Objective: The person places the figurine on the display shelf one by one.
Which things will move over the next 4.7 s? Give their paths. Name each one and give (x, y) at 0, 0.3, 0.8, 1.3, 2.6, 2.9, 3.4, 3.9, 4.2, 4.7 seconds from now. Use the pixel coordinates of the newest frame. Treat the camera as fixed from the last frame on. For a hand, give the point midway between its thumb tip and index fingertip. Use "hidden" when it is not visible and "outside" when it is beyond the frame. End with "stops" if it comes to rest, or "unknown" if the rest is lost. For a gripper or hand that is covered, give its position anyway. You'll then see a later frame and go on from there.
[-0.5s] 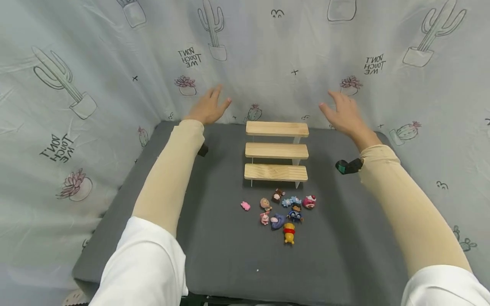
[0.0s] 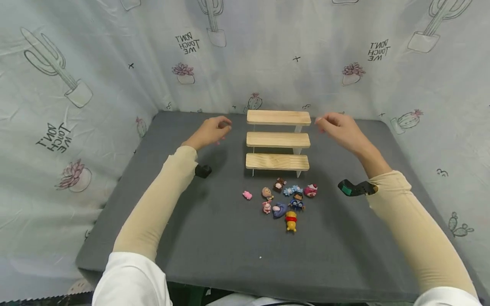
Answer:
left hand: (228, 124) (234, 134) (243, 145) (248, 157) stops
right hand: (315, 122) (301, 147) (279, 176) (276, 188) (277, 191) (276, 191) (273, 190) (269, 193) stops

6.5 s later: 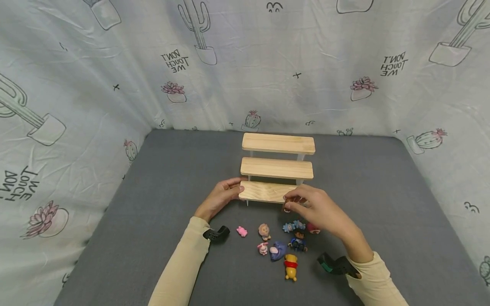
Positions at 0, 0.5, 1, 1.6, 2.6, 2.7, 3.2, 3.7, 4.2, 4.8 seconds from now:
brown animal figurine: (288, 205) (296, 195) (303, 190) (306, 187) stops
right hand: (284, 204) (294, 194) (301, 188) (305, 187) (305, 188) (305, 188) (305, 188) (306, 188) (314, 180) (294, 194)

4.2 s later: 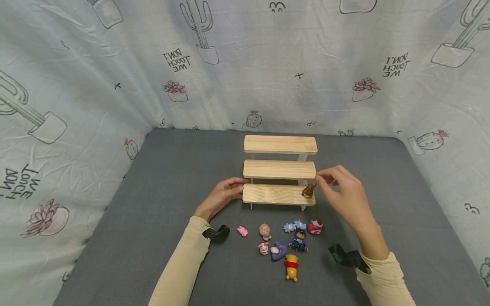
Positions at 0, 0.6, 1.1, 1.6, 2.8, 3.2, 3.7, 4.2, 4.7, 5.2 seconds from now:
right hand: (315, 181) (294, 195) (278, 205) (269, 216) (263, 228) (260, 231) (262, 234) (260, 237) stops

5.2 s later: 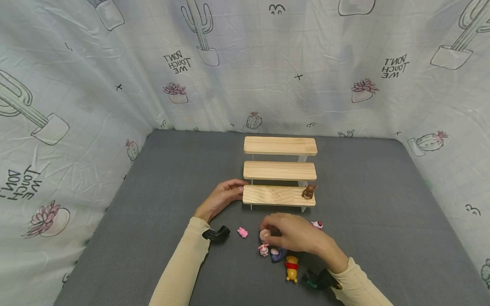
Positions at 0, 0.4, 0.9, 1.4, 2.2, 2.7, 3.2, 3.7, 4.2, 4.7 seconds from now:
beige round-headed figurine: (266, 235) (266, 226) (267, 224) (269, 218) (277, 203) (286, 193) (288, 191) stops
right hand: (260, 239) (259, 228) (261, 224) (263, 219) (272, 205) (280, 194) (283, 192) stops

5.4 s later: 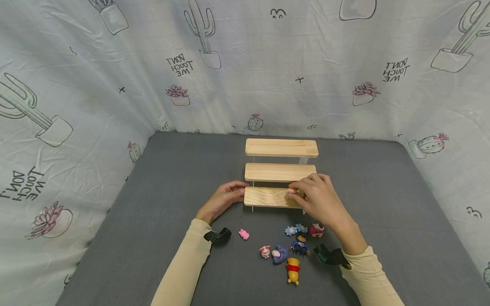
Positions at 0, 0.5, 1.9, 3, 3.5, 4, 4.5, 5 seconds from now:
right hand: (287, 195) (287, 195) (287, 195) (271, 213) (261, 236) (259, 250) (260, 254) (263, 255)

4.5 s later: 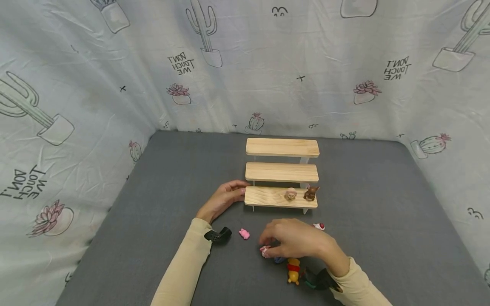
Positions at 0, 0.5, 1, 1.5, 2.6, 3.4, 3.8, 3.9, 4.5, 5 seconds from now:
pink Piglet figurine: (265, 251) (264, 252) (265, 246) (262, 236) (261, 207) (266, 189) (269, 186) (270, 185) (269, 190) (271, 191)
right hand: (260, 254) (263, 254) (263, 245) (261, 235) (262, 205) (266, 186) (269, 183) stops

